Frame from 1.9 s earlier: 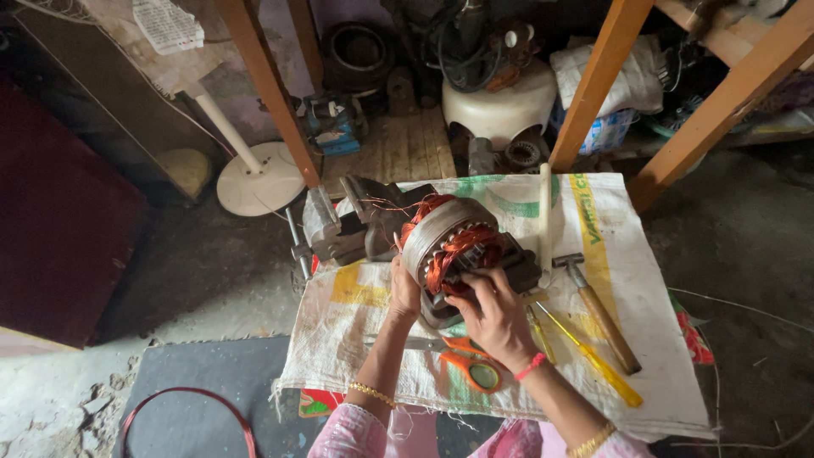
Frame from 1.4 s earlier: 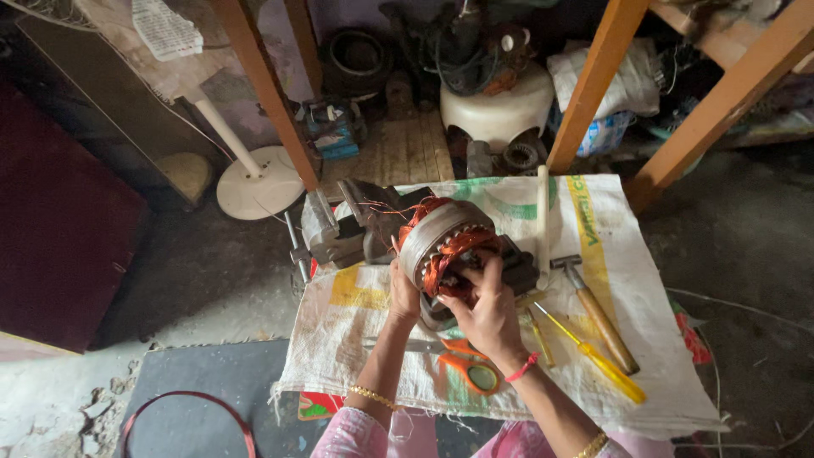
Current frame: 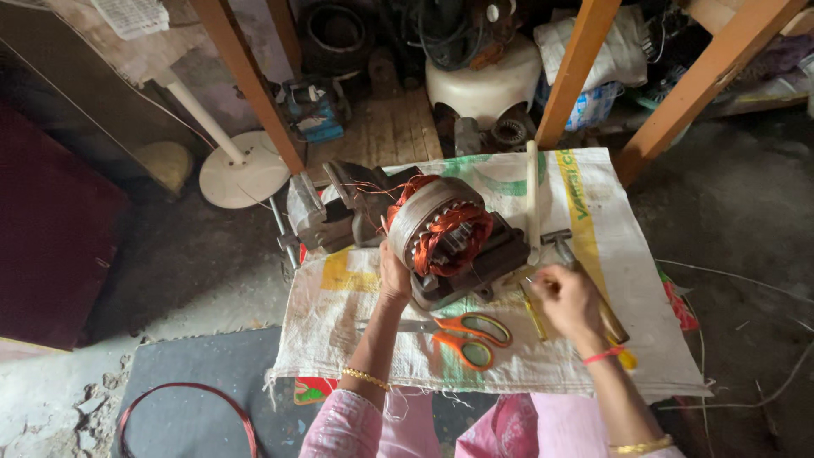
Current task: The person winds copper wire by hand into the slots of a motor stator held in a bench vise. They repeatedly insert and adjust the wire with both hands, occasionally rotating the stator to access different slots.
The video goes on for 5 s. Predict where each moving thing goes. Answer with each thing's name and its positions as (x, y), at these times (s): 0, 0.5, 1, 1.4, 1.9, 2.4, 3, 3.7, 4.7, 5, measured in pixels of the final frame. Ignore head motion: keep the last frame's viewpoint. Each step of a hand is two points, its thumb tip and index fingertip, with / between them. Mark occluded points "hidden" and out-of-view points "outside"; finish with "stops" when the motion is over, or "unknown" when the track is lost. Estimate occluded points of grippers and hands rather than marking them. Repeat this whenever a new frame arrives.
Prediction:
small flat wooden stick: (516, 289) (519, 280) (443, 244) (442, 248) (443, 247) (445, 247) (446, 251) (447, 256) (451, 243) (452, 246)
left hand: (394, 234)/(410, 233) (402, 237)/(419, 240) (399, 235)/(413, 236) (407, 231)/(420, 230) (416, 214)/(417, 210) (421, 217)/(428, 213) (422, 223)/(429, 219) (423, 234)/(418, 210) (420, 225)/(416, 212) (419, 223)/(415, 211)
right hand: (535, 282)/(538, 272) (536, 279)/(531, 272) (481, 256)/(475, 250) (454, 249)/(466, 260) (451, 246)/(465, 259) (455, 251)/(455, 252) (460, 260)/(465, 260) (460, 266)/(458, 256) (471, 251)/(479, 247) (473, 252)/(478, 248)

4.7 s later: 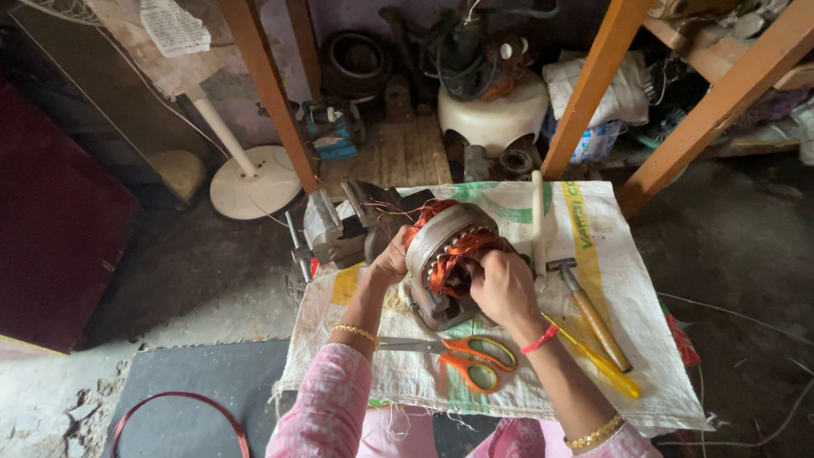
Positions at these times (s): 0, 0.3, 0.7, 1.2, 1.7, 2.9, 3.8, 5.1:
small flat wooden stick: (467, 265) (467, 267) (470, 271) (482, 272) (512, 296) hidden (523, 312) (523, 312)
left hand: (427, 246)/(424, 233) (426, 244)/(423, 232) (427, 246)/(424, 235) (430, 246)/(427, 231) (423, 239)/(424, 231) (431, 262)/(423, 232) (433, 255)/(427, 229) (428, 244)/(427, 224)
right hand: (480, 274)/(488, 270) (482, 275)/(487, 271) (484, 281)/(477, 279) (494, 272)/(485, 268) (518, 289)/(524, 282) (452, 299)/(467, 284) (437, 311)/(457, 272) (474, 287)/(472, 274)

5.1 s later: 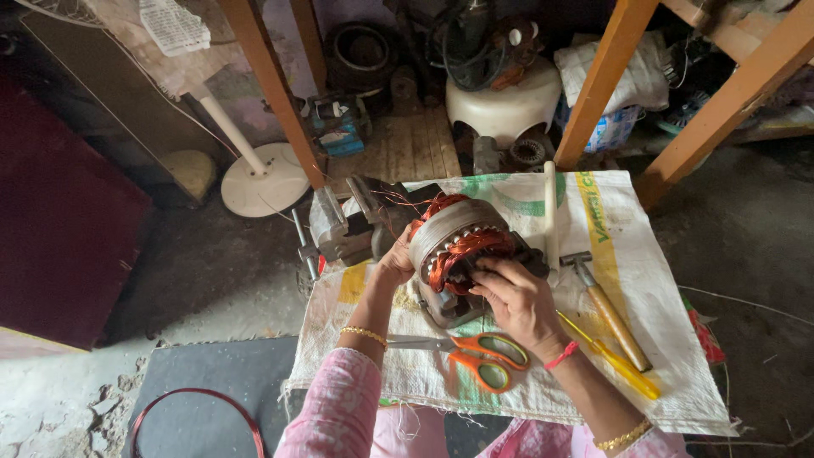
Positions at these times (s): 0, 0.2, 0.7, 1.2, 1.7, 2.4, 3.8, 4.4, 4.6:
left hand: (434, 240)/(433, 220) (432, 238)/(435, 224) (438, 248)/(436, 227) (438, 247)/(436, 228) (443, 253)/(449, 230) (431, 236)/(434, 226) (441, 247)/(441, 214) (370, 240)/(415, 218) (434, 308)/(435, 240)
right hand: (477, 287)/(476, 273) (481, 285)/(478, 273) (479, 286)/(477, 277) (479, 283)/(476, 279) (482, 277)/(480, 274) (480, 281)/(477, 279) (465, 292)/(468, 270) (466, 310)/(463, 269) (459, 325)/(463, 280)

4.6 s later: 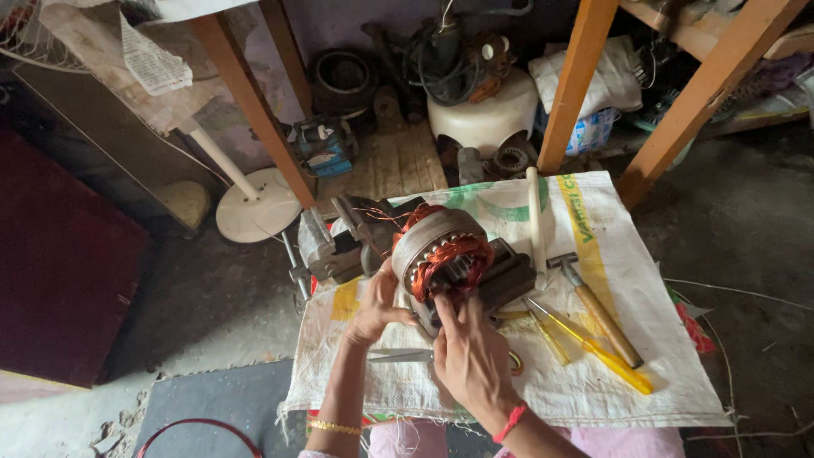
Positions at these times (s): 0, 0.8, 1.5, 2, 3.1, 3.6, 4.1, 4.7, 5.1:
small flat wooden stick: (513, 314) (513, 314) (513, 314) (510, 320) (444, 283) hidden hidden (462, 273) (450, 277)
left hand: (417, 322)/(416, 255) (437, 302)/(433, 264) (437, 309)/(434, 262) (435, 309)/(430, 253) (440, 310)/(436, 263) (434, 306)/(433, 262) (439, 311)/(433, 255) (438, 310)/(436, 263) (437, 308)/(433, 262)
right hand: (445, 337)/(445, 292) (441, 321)/(452, 278) (434, 336)/(452, 285) (515, 323)/(514, 309) (448, 280)/(453, 289) (453, 289)/(455, 292) (456, 290)/(456, 290) (470, 274)/(468, 276) (456, 273)/(460, 279)

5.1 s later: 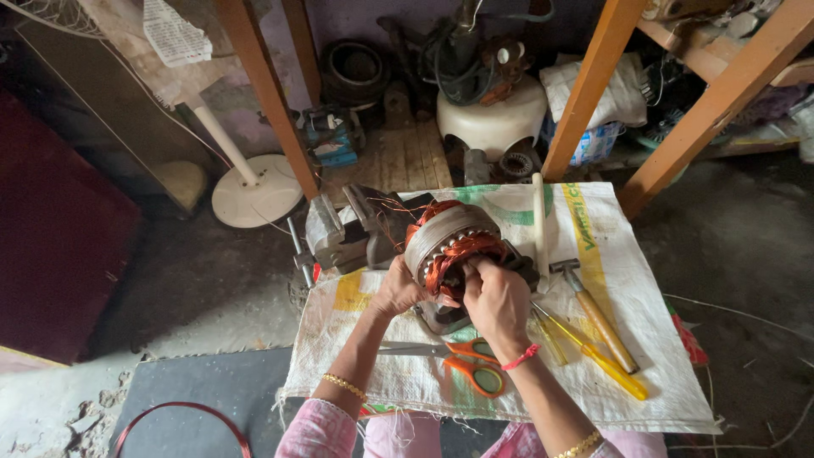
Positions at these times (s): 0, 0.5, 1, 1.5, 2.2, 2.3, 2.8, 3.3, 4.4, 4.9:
right hand: (469, 266)/(472, 272) (472, 280)/(474, 286) (481, 286)/(475, 286) (476, 284)/(478, 282) (467, 273)/(465, 273) (467, 274)/(467, 275) (468, 273)/(466, 271) (472, 286)/(477, 293) (472, 271)/(467, 267) (470, 281)/(468, 283)

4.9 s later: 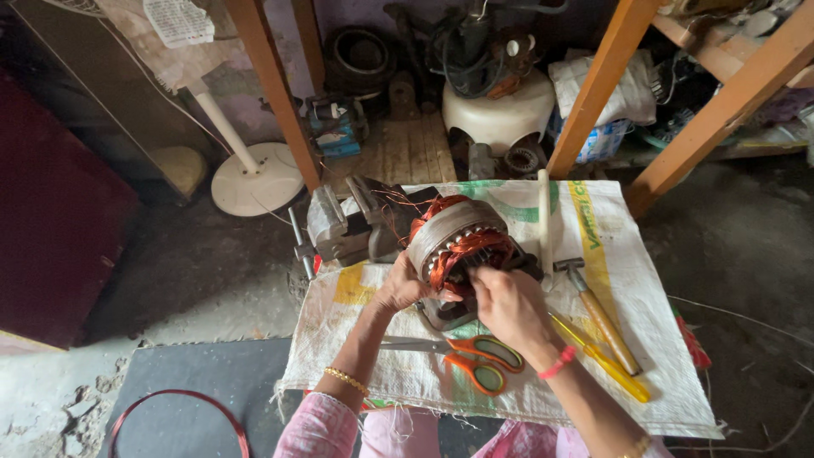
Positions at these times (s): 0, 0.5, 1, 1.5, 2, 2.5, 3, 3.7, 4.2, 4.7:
small flat wooden stick: (473, 272) (526, 286) (555, 321) (555, 321) (555, 321) (555, 321) (555, 321) (555, 321) (555, 321) hidden
right hand: (474, 278)/(471, 281) (537, 294)/(532, 289) (476, 303)/(479, 275) (469, 295)/(473, 280) (466, 287)/(472, 278) (469, 294)/(468, 277) (480, 294)/(475, 278) (475, 288)/(471, 279) (483, 302)/(463, 281) (486, 299)/(464, 282)

